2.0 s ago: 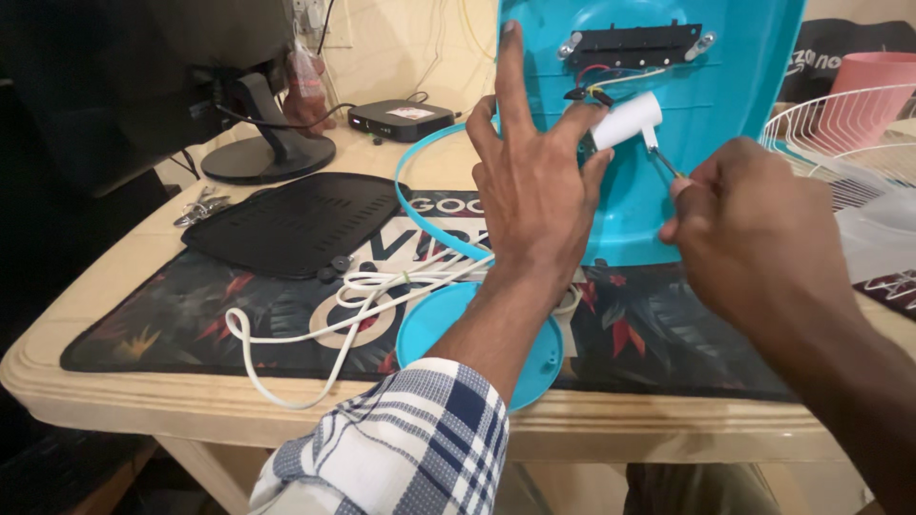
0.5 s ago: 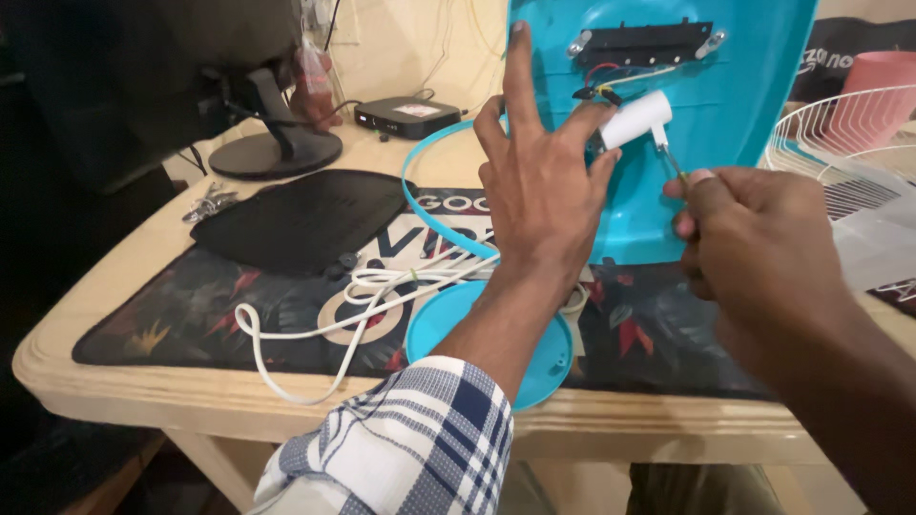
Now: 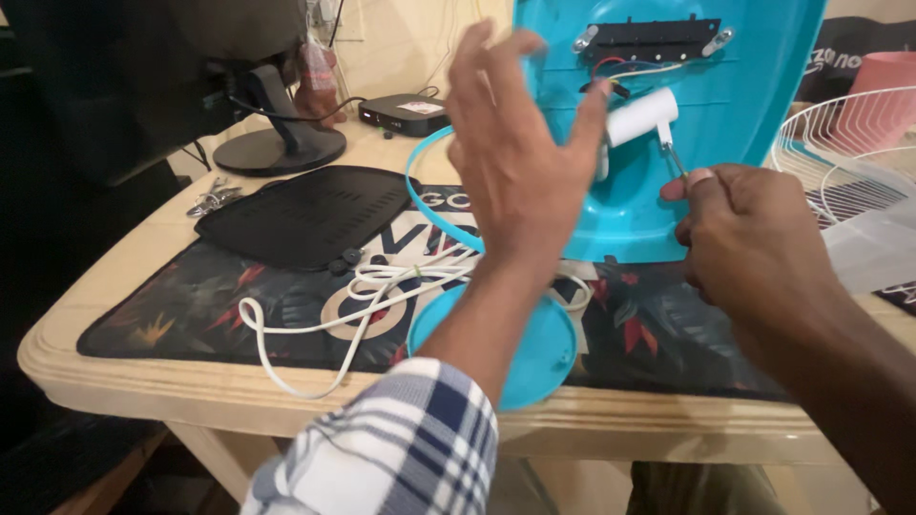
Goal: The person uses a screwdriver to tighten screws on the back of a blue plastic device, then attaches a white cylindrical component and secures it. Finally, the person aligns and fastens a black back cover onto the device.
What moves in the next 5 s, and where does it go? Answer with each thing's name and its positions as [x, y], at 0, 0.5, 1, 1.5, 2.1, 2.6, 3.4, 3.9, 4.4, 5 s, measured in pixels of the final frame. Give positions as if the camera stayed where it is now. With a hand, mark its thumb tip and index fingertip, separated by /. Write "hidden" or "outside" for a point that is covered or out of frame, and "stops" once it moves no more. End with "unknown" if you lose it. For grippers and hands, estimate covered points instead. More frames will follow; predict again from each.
yellow-handled screwdriver: [683, 175] [677, 176] [704, 185] [708, 193] [697, 200] [701, 204] [738, 219] [721, 214] [693, 169] [728, 214]
left hand: [599, 97]/[533, 50] [609, 82]/[573, 78] [610, 90]/[582, 77] [618, 90]/[585, 81] [614, 85]/[584, 82] [617, 89]/[591, 82] [625, 83]/[597, 82] [619, 89]/[588, 83] [623, 89]/[591, 83] [626, 100]/[596, 94]
right hand: [693, 179]/[663, 205] [676, 184]/[671, 203] [707, 172]/[734, 170] [712, 169]/[745, 183] [685, 171]/[664, 191] [686, 168]/[691, 187] [718, 147]/[736, 159] [715, 172]/[680, 183] [699, 191]/[679, 213] [716, 163]/[726, 175]

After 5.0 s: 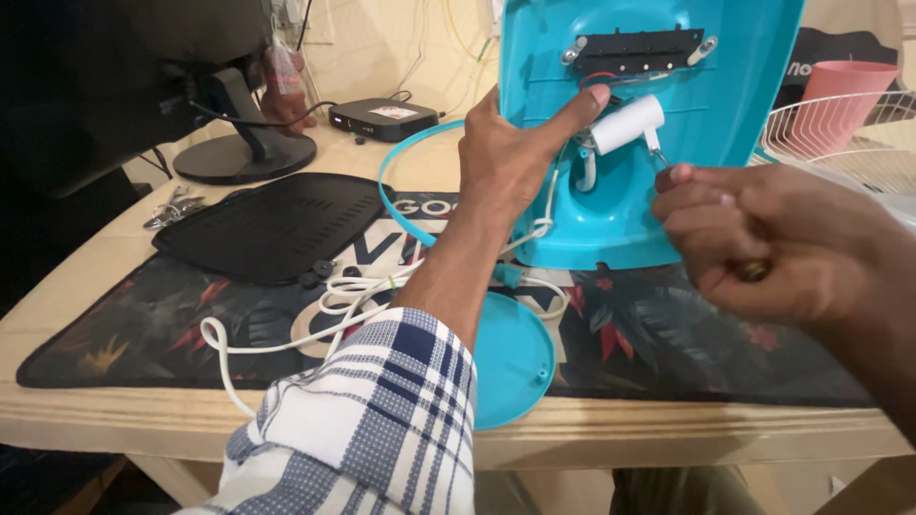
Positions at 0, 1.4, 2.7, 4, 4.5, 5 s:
yellow-handled screwdriver: [701, 217] [667, 177] [695, 223] [721, 235] [697, 268] [625, 265]
left hand: [601, 105]/[572, 99] [598, 101]/[570, 90] [599, 104]/[568, 96] [602, 104]/[569, 89] [559, 98]/[540, 118] [473, 165]/[453, 153]
right hand: [689, 168]/[698, 180] [663, 182]/[680, 205] [676, 175]/[674, 196] [689, 157]/[705, 158] [674, 225]/[649, 220] [630, 291]/[631, 259]

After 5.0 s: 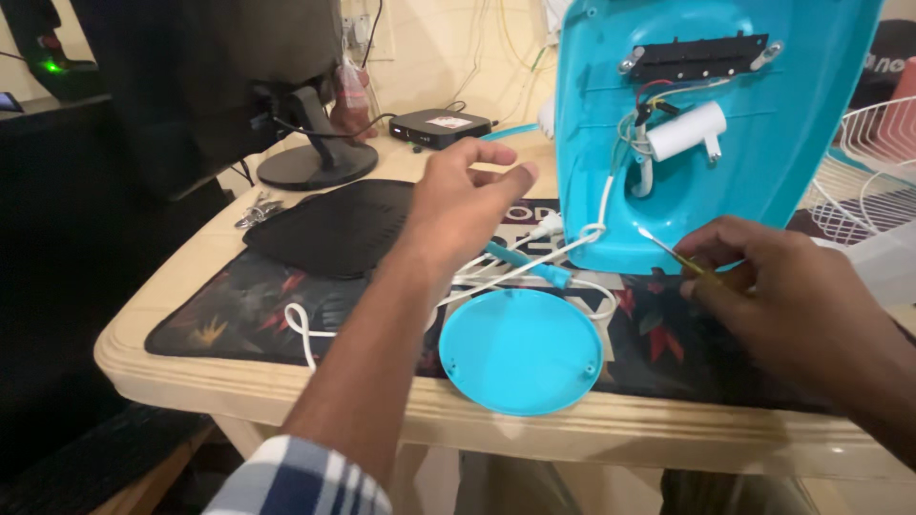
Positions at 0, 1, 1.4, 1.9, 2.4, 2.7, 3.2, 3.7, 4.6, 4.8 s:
blue plastic fan base: [704, 126] [700, 115] [671, 116] [674, 120] [663, 118] stops
yellow-handled screwdriver: [690, 265] [718, 289] stops
left hand: [535, 166]/[514, 155] [575, 150]/[565, 135] [551, 152]/[547, 128] [552, 159]/[532, 148] [416, 242]/[404, 213] [346, 261]/[347, 229] [343, 269]/[347, 264] [343, 276]/[338, 251] [292, 181]/[291, 191] [236, 195]/[231, 193]
right hand: [692, 292]/[693, 261] [787, 152]/[809, 125] [759, 155]/[773, 161] [739, 171]/[761, 165] [715, 204]/[743, 161] [616, 265]/[613, 263] [558, 267]/[558, 265] [414, 234]/[419, 226] [406, 216]/[420, 195] [429, 222]/[440, 204]

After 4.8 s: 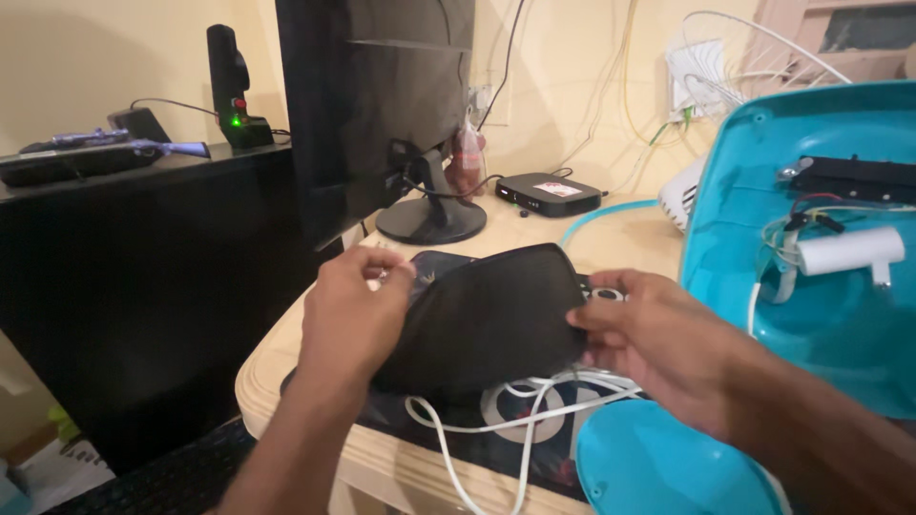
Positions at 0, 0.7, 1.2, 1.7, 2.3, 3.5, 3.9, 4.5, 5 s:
blue plastic fan base: [816, 243] [816, 243] [816, 243] [816, 243] [816, 243] [816, 243] [816, 243] [816, 243] [725, 222]
black vented back cover: [484, 322] [641, 281] [785, 166] [686, 222] [908, 234] outside outside outside outside
white power cord: [541, 398] [541, 398] [541, 398] [541, 398] [541, 398] [618, 392] [619, 394] [645, 403] [635, 412]
left hand: [406, 267]/[397, 262] [576, 225]/[549, 231] outside/[799, 137] [538, 157]/[587, 153] [773, 186]/[787, 158] [775, 373]/[781, 369] [806, 371]/[816, 365] [796, 371]/[792, 373] [739, 388]/[665, 326]
right hand: [583, 312]/[586, 288] [789, 322]/[787, 275] [825, 414]/[817, 285] [913, 309]/[883, 276] outside outside outside outside outside

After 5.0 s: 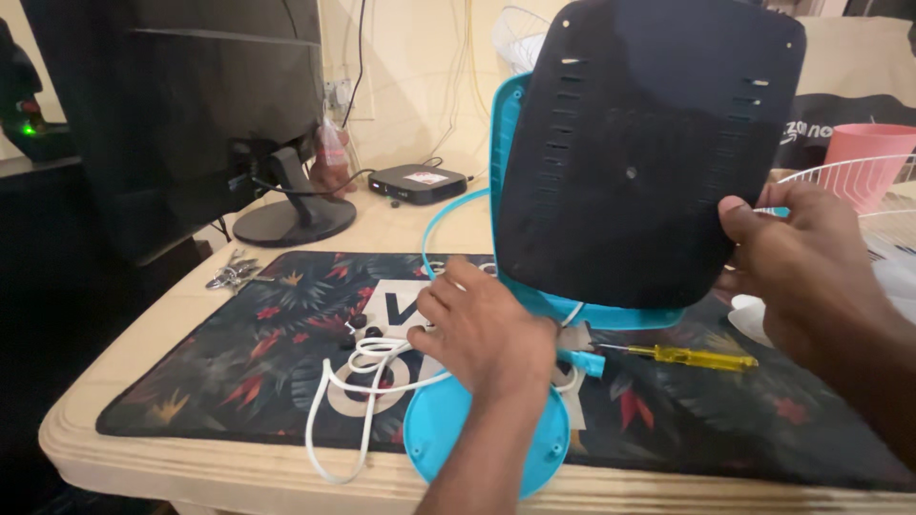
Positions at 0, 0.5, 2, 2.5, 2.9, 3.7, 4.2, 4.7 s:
blue plastic fan base: [510, 186] [504, 178] [520, 72] [520, 68] [521, 59] [535, 147] [525, 233] [622, 30]
black vented back cover: [640, 160] [637, 125] [629, 148] [627, 150] [630, 147] [708, 138] [682, 158] [621, 193]
left hand: [532, 326]/[473, 284] [548, 314]/[486, 264] [522, 237]/[485, 187] [523, 234]/[485, 180] [525, 225]/[497, 168] [498, 210]/[488, 166] [473, 167]/[508, 180] [473, 189]/[503, 193]
right hand: [727, 200]/[721, 212] [732, 162]/[733, 182] [723, 191]/[753, 183] [721, 197]/[758, 183] [728, 188]/[745, 186] [844, 127]/[858, 114] [794, 47]/[792, 26] [745, 64]/[745, 48]

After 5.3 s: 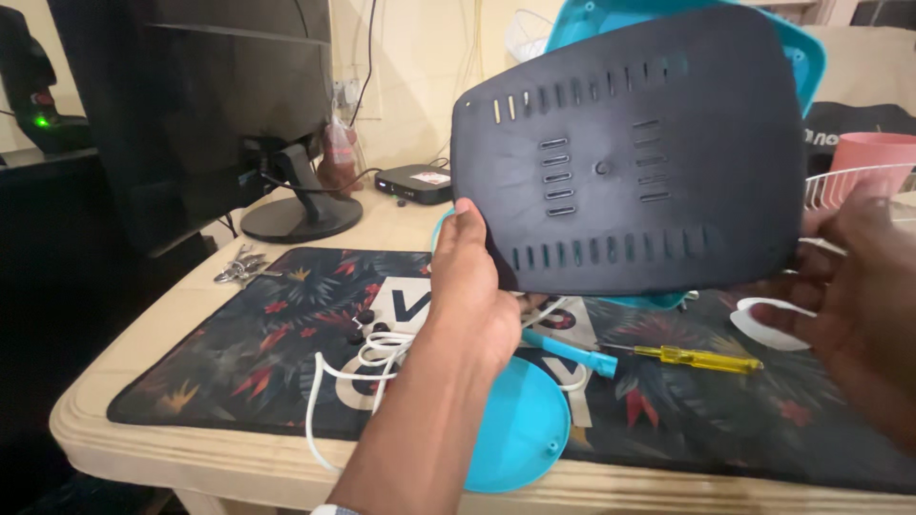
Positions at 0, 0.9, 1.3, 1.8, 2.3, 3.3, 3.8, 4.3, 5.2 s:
blue plastic fan base: [644, 17] [537, 73] [530, 116] [516, 243] [525, 192] [544, 84] [534, 109] [563, 63] [524, 95]
black vented back cover: [623, 164] [649, 146] [661, 160] [656, 169] [645, 174] [652, 177] [644, 201] [648, 196] [634, 197]
left hand: [464, 202]/[494, 197] [503, 205]/[499, 180] [517, 214]/[504, 185] [539, 232]/[515, 190] [531, 241]/[500, 193] [541, 244]/[513, 200] [562, 102]/[510, 73] [588, 93]/[566, 56] [609, 166]/[533, 118]
right hand: [816, 209]/[781, 230] [835, 64]/[859, 35] [834, 67]/[858, 35] [829, 79]/[836, 75] [812, 109]/[829, 98] [779, 101]/[807, 78] [746, 112]/[770, 83] [752, 120]/[791, 63] [743, 105]/[719, 107]

